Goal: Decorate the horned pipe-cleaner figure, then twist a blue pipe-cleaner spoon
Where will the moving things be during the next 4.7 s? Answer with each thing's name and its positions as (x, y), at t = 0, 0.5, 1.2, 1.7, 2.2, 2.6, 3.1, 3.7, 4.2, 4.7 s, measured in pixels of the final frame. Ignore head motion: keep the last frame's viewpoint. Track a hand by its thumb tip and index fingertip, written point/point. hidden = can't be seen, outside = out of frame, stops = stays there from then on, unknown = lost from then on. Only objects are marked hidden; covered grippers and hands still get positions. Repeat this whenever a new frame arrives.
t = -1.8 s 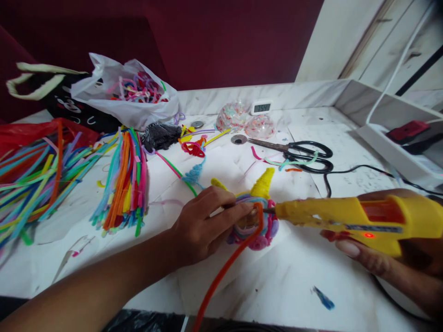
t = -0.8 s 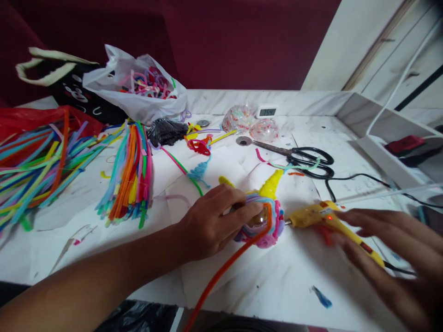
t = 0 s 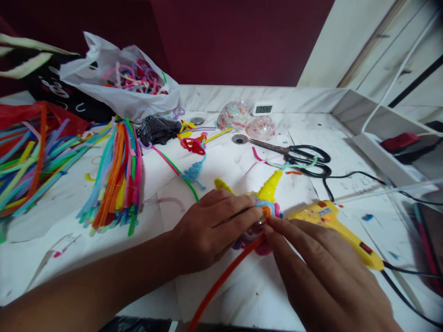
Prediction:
multicolored pipe-cleaner figure with yellow horns: (260, 221) (264, 215) (271, 219) (272, 220) (271, 220) (266, 218) (263, 221) (263, 221) (263, 222) (264, 227)
long orange pipe cleaner: (225, 275) (232, 272) (221, 276) (229, 286) (248, 279) (246, 276) (245, 281) (246, 277) (248, 271) (245, 266)
left hand: (245, 231)/(263, 214) (247, 230)/(267, 212) (264, 226)/(279, 211) (267, 228)/(281, 215) (272, 222)/(280, 215) (262, 212)/(276, 211) (265, 213)/(278, 213) (266, 214)/(278, 213) (263, 215)/(279, 212) (268, 223)/(281, 216)
right hand: (281, 259)/(264, 236) (278, 257)/(259, 233) (285, 275)/(268, 245) (284, 271)/(264, 239) (291, 263)/(270, 236) (285, 258)/(268, 236) (301, 265)/(273, 239) (288, 259)/(270, 239) (293, 255)/(267, 239) (296, 260)/(269, 245)

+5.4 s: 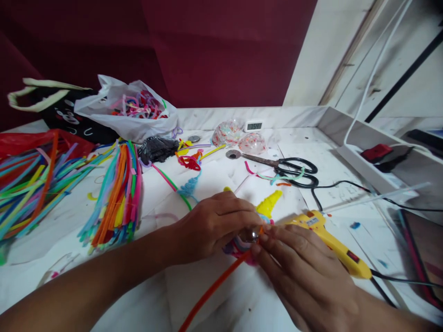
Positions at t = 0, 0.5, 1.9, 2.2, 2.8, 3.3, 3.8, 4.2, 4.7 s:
multicolored pipe-cleaner figure with yellow horns: (249, 236) (249, 236) (249, 235) (249, 235) (250, 236) (252, 239) (254, 245) (255, 243) (252, 238)
long orange pipe cleaner: (217, 283) (221, 283) (213, 288) (219, 282) (221, 281) (202, 301) (192, 328) (201, 322) (204, 314)
left hand: (248, 230)/(264, 225) (248, 231)/(260, 226) (250, 234)/(261, 230) (248, 232)/(261, 226) (251, 233)/(264, 229) (255, 234)/(267, 233) (258, 246)/(270, 237) (253, 246)/(270, 236) (237, 227)/(253, 216)
right hand: (272, 272)/(253, 255) (272, 266)/(255, 254) (276, 266)/(254, 253) (279, 267)/(254, 253) (279, 270)/(254, 256) (280, 270)/(258, 252) (283, 272)/(262, 257) (283, 275)/(262, 258) (284, 270)/(261, 255)

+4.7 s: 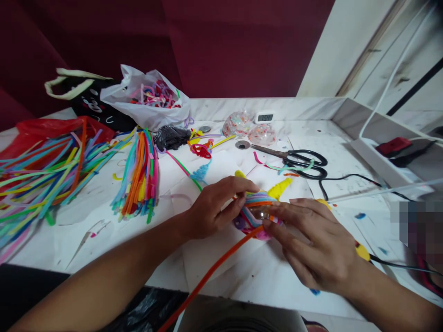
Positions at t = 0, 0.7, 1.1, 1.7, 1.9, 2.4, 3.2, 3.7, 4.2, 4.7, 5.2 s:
long orange pipe cleaner: (215, 266) (213, 269) (213, 267) (219, 263) (222, 264) (223, 261) (223, 260) (215, 257) (216, 258) (197, 239) (183, 214)
left hand: (245, 203)/(260, 194) (250, 208)/(261, 198) (249, 215)/(265, 212) (249, 223)/(268, 219) (249, 224)/(267, 220) (248, 224)/(266, 218) (261, 240)/(265, 222) (261, 220)/(262, 218) (259, 218)/(258, 214) (254, 215)/(257, 211) (252, 213)/(247, 206)

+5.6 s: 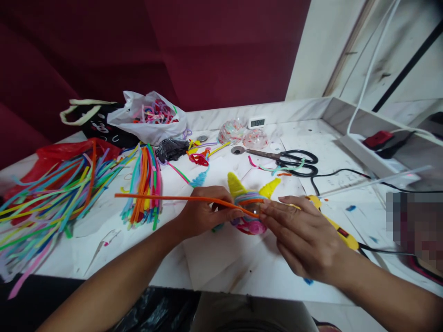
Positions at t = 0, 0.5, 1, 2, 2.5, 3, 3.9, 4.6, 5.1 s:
long orange pipe cleaner: (191, 198) (199, 260) (243, 227) (249, 215) (252, 213) (250, 217) (253, 201) stops
left hand: (243, 214)/(233, 212) (248, 294)/(249, 309) (244, 237)/(251, 224) (242, 214)/(260, 201) (242, 212)/(260, 198) (243, 212)/(261, 202) (246, 220)/(259, 214) (247, 221)/(262, 217) (247, 219)/(263, 215)
right hand: (276, 235)/(259, 222) (278, 238)/(261, 228) (278, 240)/(262, 230) (273, 232)/(258, 221) (275, 230)/(259, 221) (276, 229)/(262, 221) (280, 227)/(264, 221) (280, 224)/(266, 218) (277, 217)/(264, 214)

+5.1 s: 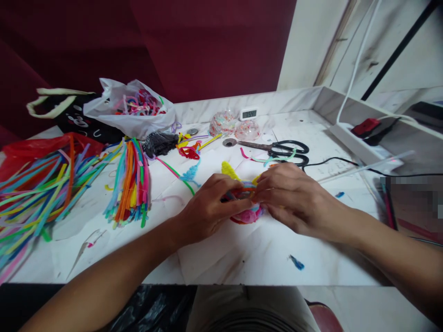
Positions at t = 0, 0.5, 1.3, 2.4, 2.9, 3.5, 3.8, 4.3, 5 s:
long orange pipe cleaner: (246, 193) (248, 202) (253, 202) (253, 200) (251, 201) (237, 201) (222, 201) (234, 201) (167, 178)
left hand: (238, 210)/(253, 206) (238, 207)/(251, 200) (253, 200)/(247, 201) (250, 199)/(243, 198) (247, 198)/(242, 197) (229, 200)/(237, 204) (224, 203)/(236, 204) (229, 200)/(232, 202) (233, 201)/(235, 204)
right hand: (268, 206)/(254, 204) (264, 206)/(252, 205) (265, 204)/(253, 207) (263, 203)/(251, 207) (263, 207)/(251, 206) (261, 207)/(246, 206) stops

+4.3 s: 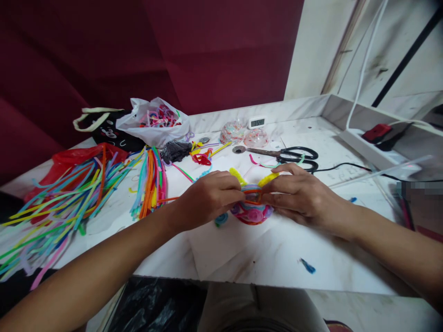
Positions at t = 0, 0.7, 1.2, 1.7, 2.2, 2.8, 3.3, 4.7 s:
long orange pipe cleaner: (245, 201) (188, 179) (200, 168) (210, 161) (233, 161) (231, 160) (237, 161) (217, 154)
left hand: (241, 200)/(243, 203) (244, 201)/(246, 204) (246, 200)/(248, 205) (248, 203)/(247, 211) (248, 208)/(243, 213) (233, 189)/(238, 190) (252, 192)/(242, 192) (235, 184)/(229, 180)

